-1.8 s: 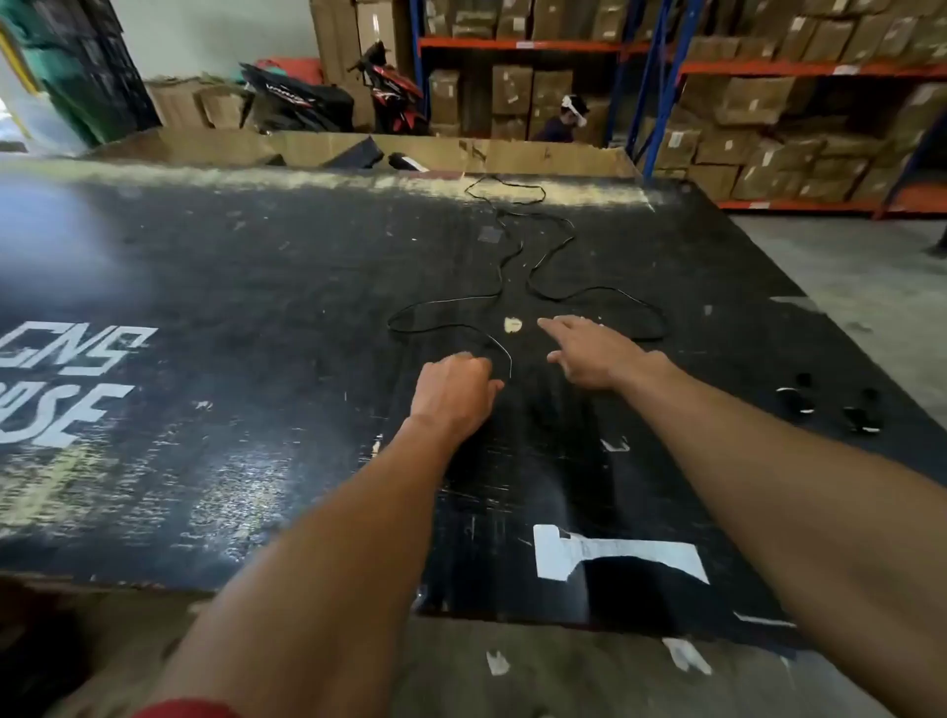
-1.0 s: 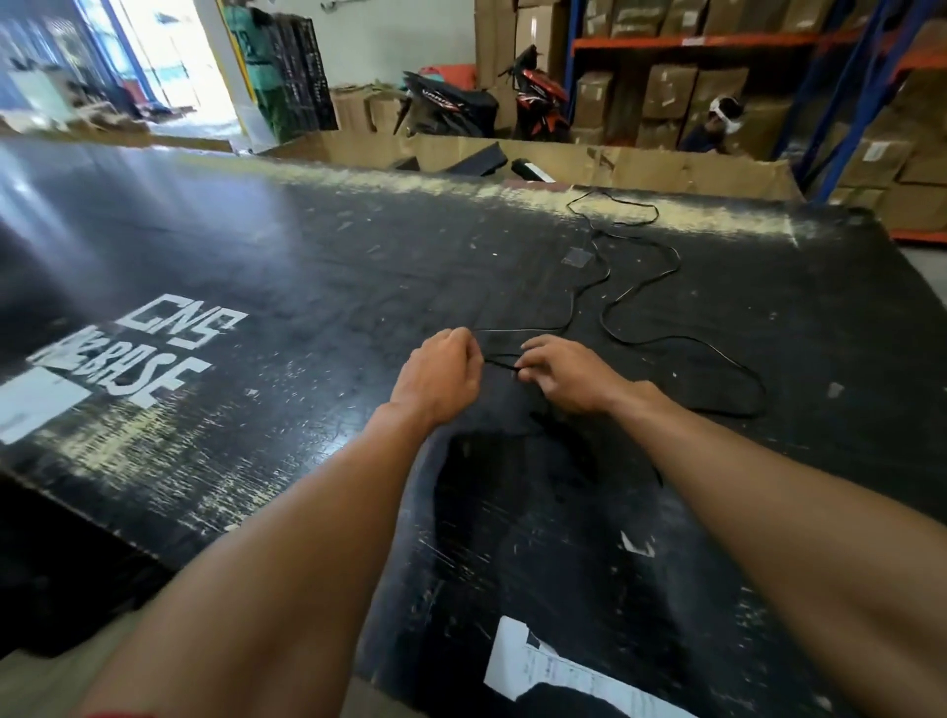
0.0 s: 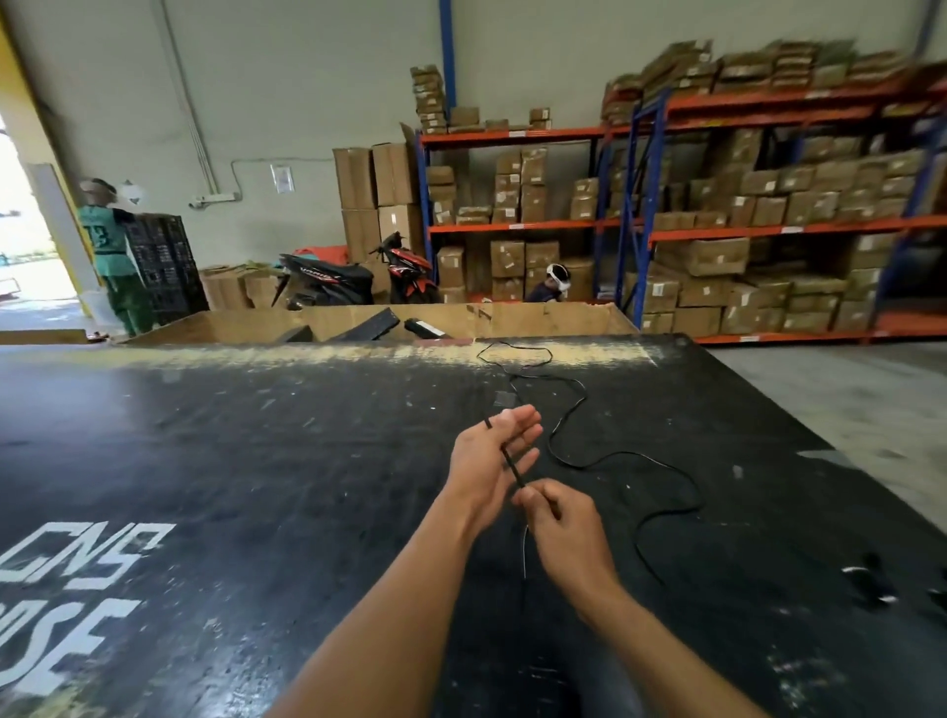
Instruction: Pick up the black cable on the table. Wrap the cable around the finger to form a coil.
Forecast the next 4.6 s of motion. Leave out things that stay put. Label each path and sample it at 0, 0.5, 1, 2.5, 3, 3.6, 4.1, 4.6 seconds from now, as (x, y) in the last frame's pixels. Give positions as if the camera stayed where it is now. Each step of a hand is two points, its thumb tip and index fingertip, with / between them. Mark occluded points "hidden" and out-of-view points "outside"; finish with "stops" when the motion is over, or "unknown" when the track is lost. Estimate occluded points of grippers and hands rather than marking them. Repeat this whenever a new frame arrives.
black cable: (550, 444) (554, 432) (556, 446) (568, 456) (563, 443) (529, 418) (551, 444) (559, 483)
left hand: (508, 415)/(533, 412) (502, 388)/(533, 392) (490, 360)/(513, 342) (527, 402)/(563, 391) (532, 446)/(559, 447) (480, 372)/(504, 360) (482, 336)/(511, 318) (551, 390)/(596, 379)
right hand: (527, 492)/(514, 512) (538, 464)/(535, 496) (533, 479)/(522, 513) (581, 505)/(582, 508) (562, 378)/(566, 375) (557, 429)/(566, 445) (557, 520)/(555, 545) (580, 495)/(578, 504)

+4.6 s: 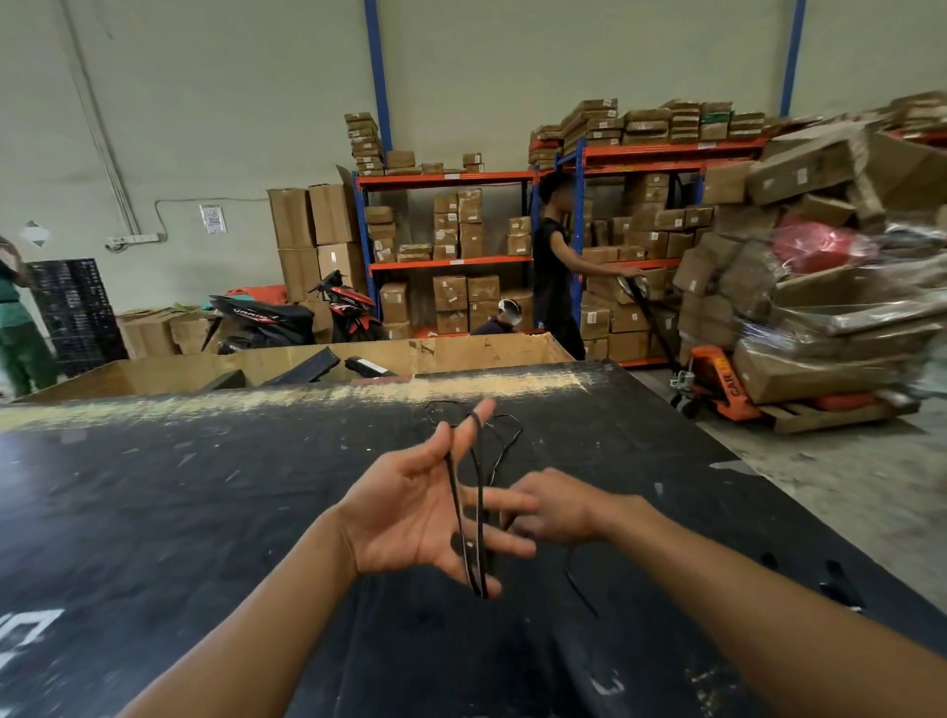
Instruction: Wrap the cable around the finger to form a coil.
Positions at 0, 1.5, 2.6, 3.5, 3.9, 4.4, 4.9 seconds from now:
black cable: (476, 518) (476, 473) (484, 501) (471, 436) (461, 428) (486, 486) (510, 512)
left hand: (458, 428)/(502, 413) (439, 386)/(478, 373) (470, 438)/(505, 437) (431, 367)/(472, 363) (423, 355)/(454, 346) (473, 399)/(520, 385) (512, 433)/(558, 432)
right hand: (501, 528)/(499, 537) (499, 580)/(496, 604) (513, 398)/(520, 401) (488, 529)/(483, 554) (463, 538)/(453, 553) (512, 466)/(513, 468) (524, 393)/(527, 388)

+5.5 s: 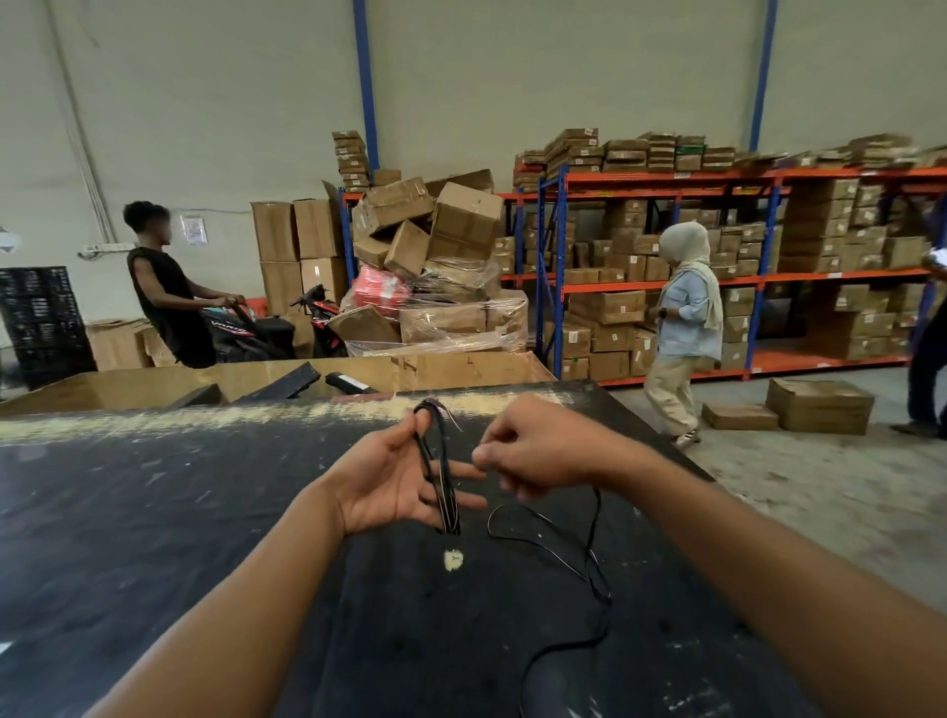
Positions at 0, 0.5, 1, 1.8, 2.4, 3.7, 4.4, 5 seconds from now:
black cable: (444, 481) (440, 454) (464, 514) (436, 525) (397, 453) (441, 500) (430, 423) (443, 538)
left hand: (421, 410)/(470, 427) (414, 388)/(456, 380) (457, 431)/(505, 422) (430, 454)/(473, 488) (369, 395)/(418, 403) (425, 419)/(483, 417) (398, 358)/(443, 335) (453, 459)/(497, 463)
right hand: (475, 449)/(479, 468) (461, 559)/(452, 590) (494, 527)/(490, 529) (458, 423)/(472, 430) (430, 567)/(428, 602) (463, 463)/(465, 462) (460, 596)/(476, 598) (479, 409)/(485, 406)

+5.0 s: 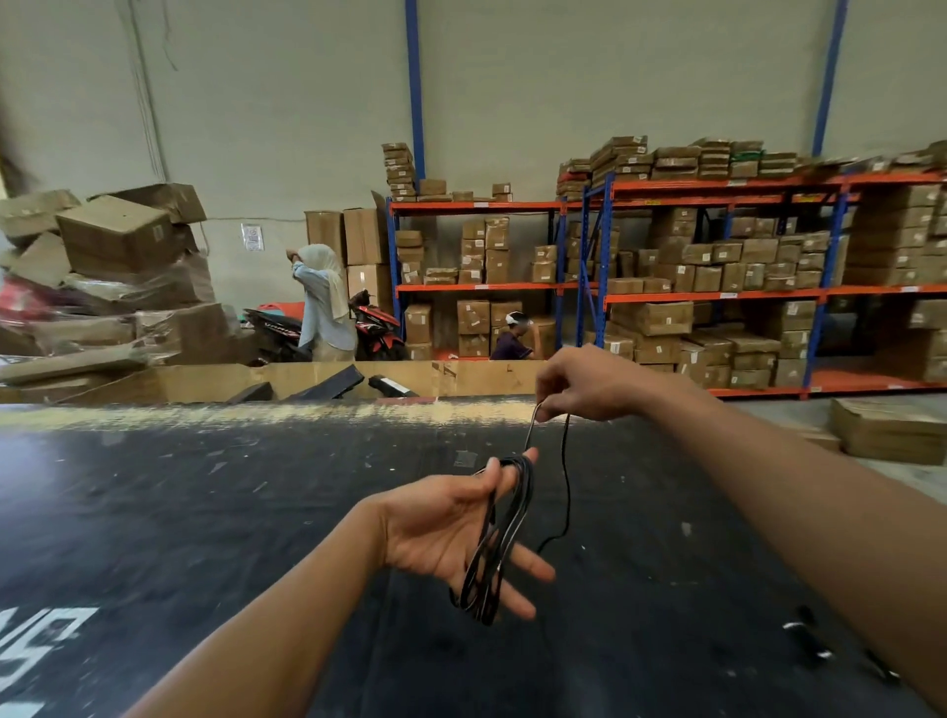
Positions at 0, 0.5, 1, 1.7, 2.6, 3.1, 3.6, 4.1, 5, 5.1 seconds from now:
black cable: (496, 540) (462, 473) (449, 442) (496, 553) (430, 466) (452, 442) (493, 533) (513, 541) (517, 523) (525, 523)
left hand: (509, 463)/(551, 469) (449, 409)/(489, 427) (434, 383)/(494, 398) (521, 473)/(568, 479) (413, 408)/(455, 431) (434, 379)/(478, 360) (510, 450)/(566, 449) (528, 464)/(577, 465) (526, 444)/(572, 484) (535, 446)/(557, 483)
right hand: (532, 416)/(538, 413) (498, 441)/(502, 462) (479, 615)/(474, 656) (546, 478)/(546, 486) (477, 535)/(474, 560) (477, 608)/(469, 622) (536, 451)/(533, 450) (546, 420)/(533, 425) (542, 458)/(533, 449) (541, 464)/(534, 457)

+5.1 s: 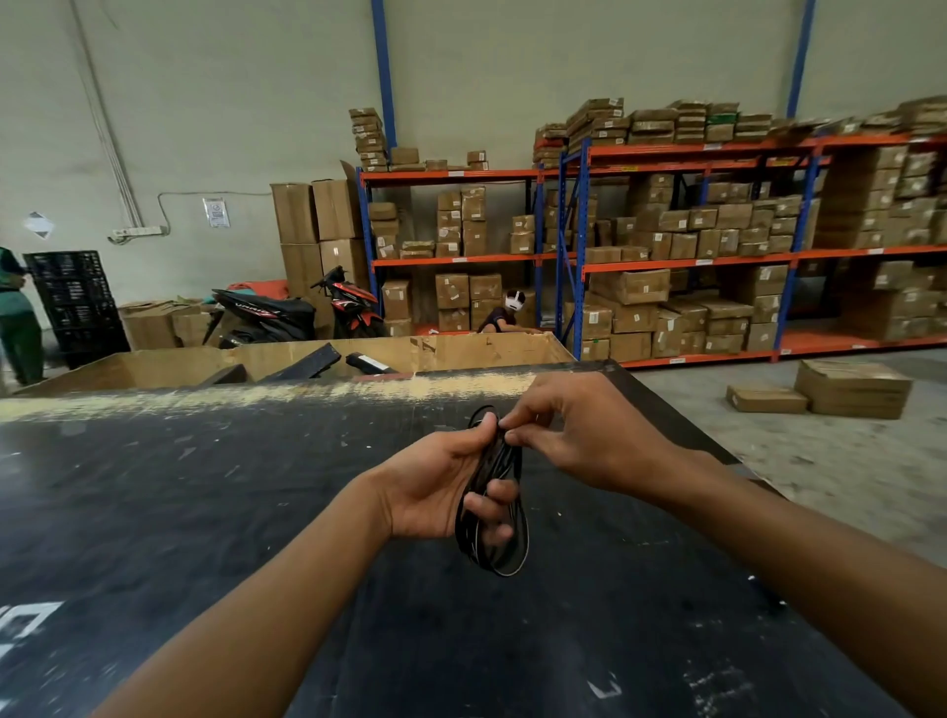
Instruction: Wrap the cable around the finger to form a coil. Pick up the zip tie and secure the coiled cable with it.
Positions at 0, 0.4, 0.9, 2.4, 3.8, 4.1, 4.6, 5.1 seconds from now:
black cable: (491, 496) (495, 502) (517, 532) (535, 509) (550, 514) (545, 520) (527, 475) (539, 462)
left hand: (502, 418)/(524, 454) (511, 437)/(523, 456) (534, 462)/(520, 478) (535, 431)/(554, 465) (558, 430)/(566, 453) (552, 438)/(561, 475) (496, 413)/(511, 424) (502, 422)/(508, 420)
right hand: (507, 435)/(500, 429) (509, 439)/(510, 439) (554, 419)/(510, 407) (556, 435)/(543, 437) (568, 431)/(558, 427) (563, 442)/(553, 436) (534, 494)/(536, 487) (602, 424)/(584, 445)

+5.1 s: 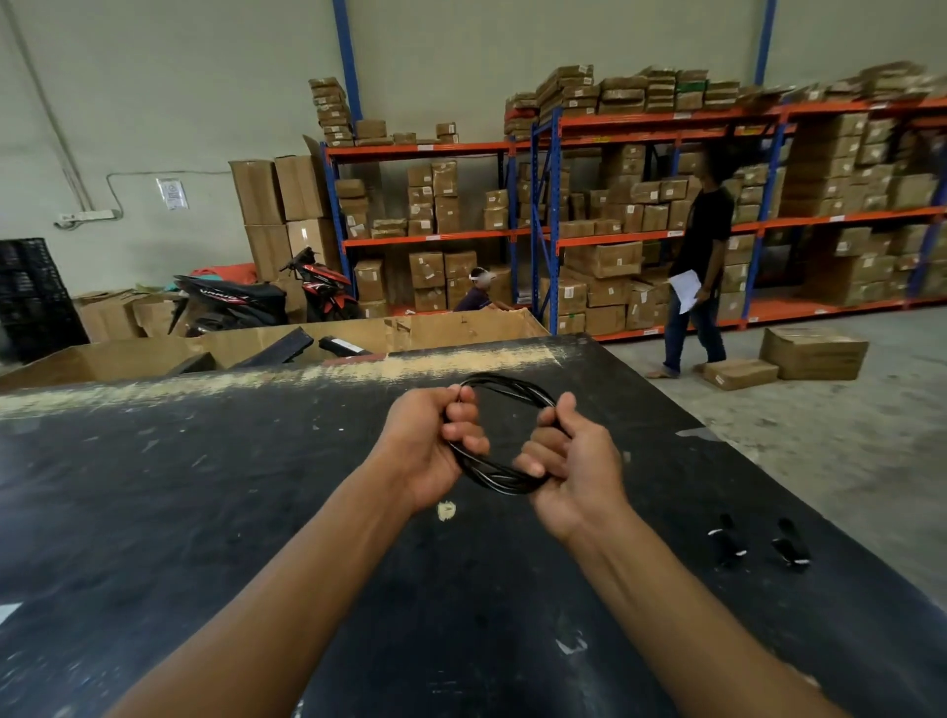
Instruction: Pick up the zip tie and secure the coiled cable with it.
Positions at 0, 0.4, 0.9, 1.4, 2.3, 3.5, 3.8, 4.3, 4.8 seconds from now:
black cable: (500, 434) (518, 476) (611, 513) (639, 504) (654, 463) (675, 454) stops
black strap zip tie: (790, 545) (790, 545) (790, 545) (786, 520) (717, 452) (711, 414) (698, 394) (710, 381) (705, 379)
left hand: (463, 396)/(467, 393) (494, 414)/(504, 436) (595, 453)/(595, 472) (638, 454)/(637, 470) (654, 413)/(660, 432) (675, 398)/(673, 404) (677, 395)/(675, 401) (691, 400)/(682, 386) (678, 398)/(676, 392)
right hand: (562, 393)/(543, 414) (567, 466)/(547, 492) (643, 517)/(624, 541) (743, 550)/(750, 517) (692, 478)/(689, 464) (702, 409)/(709, 414) (699, 420)/(699, 412) (711, 398)/(705, 386) (693, 394)/(697, 391)

